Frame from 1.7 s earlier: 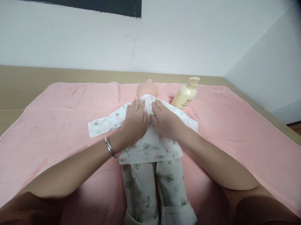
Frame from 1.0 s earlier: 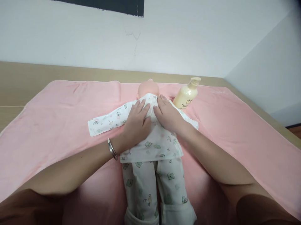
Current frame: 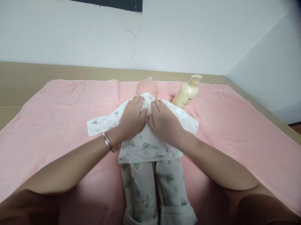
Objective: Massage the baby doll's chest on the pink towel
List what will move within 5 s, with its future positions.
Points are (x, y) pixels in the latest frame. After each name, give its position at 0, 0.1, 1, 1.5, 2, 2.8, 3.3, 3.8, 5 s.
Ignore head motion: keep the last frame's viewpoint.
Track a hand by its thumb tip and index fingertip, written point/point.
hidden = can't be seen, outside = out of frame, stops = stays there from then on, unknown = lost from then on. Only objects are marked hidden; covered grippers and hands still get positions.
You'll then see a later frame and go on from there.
left hand: (145, 108)/(143, 98) (145, 108)/(143, 99) (145, 108)/(146, 101) (147, 112)/(144, 101) (145, 109)/(143, 100) (142, 110)/(144, 101) (142, 110)/(144, 102) (143, 109)/(144, 101) (181, 61)/(186, 71)

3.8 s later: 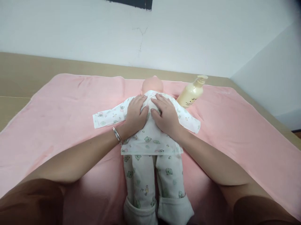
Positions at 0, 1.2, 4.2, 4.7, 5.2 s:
left hand: (147, 106)/(148, 98) (186, 60)/(191, 71) (129, 82)/(168, 55) (117, 36)/(177, 50) unknown
right hand: (153, 110)/(149, 101) (189, 79)/(189, 69) unknown

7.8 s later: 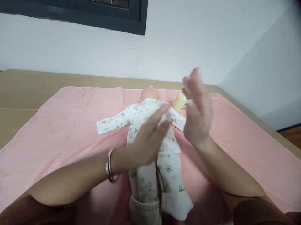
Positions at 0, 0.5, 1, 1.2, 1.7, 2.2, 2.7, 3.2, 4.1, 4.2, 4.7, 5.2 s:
left hand: (168, 118)/(172, 102) (146, 111)/(147, 104) (145, 112)/(147, 106) (146, 112)/(148, 105) (145, 114)/(144, 105) (148, 114)/(148, 105) (148, 117)/(148, 107) (145, 111)/(143, 103) (148, 119)/(147, 108) (146, 116)/(144, 106) (148, 118)/(147, 106) (146, 112)/(145, 103)
right hand: (191, 100)/(201, 67) (150, 113)/(154, 103) (150, 116)/(148, 107) (151, 112)/(149, 104) (152, 110)/(148, 104) (153, 111)/(151, 101) (153, 114)/(152, 103) (152, 114)/(151, 104) (154, 107)/(156, 101) (154, 109)/(157, 101) stops

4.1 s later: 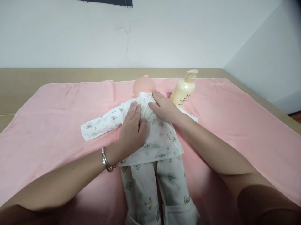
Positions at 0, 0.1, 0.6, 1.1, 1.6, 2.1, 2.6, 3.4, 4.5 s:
left hand: (143, 119)/(140, 105) (140, 115)/(138, 102) (142, 117)/(140, 101) (140, 110)/(138, 98) (139, 109)/(138, 98) (140, 109)/(144, 103) (141, 112)/(144, 101) (139, 111)/(141, 99) (136, 106)/(140, 97)
right hand: (150, 103)/(151, 94) (149, 105)/(153, 95) (150, 104)/(151, 95) (151, 107)/(152, 94) (148, 114)/(149, 98) (147, 118)/(147, 100) (147, 116)/(147, 98) (147, 110)/(144, 99) (142, 120)/(138, 105)

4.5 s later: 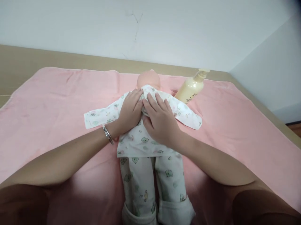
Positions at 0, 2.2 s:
baby doll in white patterned pajamas: (149, 137) (153, 129)
left hand: (140, 99)/(145, 90) (181, 30)/(191, 44)
right hand: (145, 113)/(142, 98) (198, 64)/(210, 43)

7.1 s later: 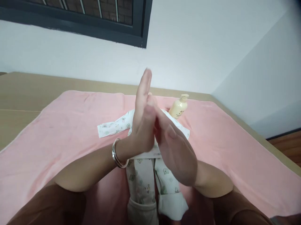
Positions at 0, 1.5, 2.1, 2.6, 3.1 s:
left hand: (148, 96)/(145, 76) (147, 119)/(145, 110) (147, 119)/(146, 111) (147, 114)/(147, 109) (148, 117)/(147, 110)
right hand: (165, 126)/(154, 94) (150, 124)/(147, 113) (151, 122)/(148, 113) (153, 121)/(150, 114) (152, 116)/(153, 107)

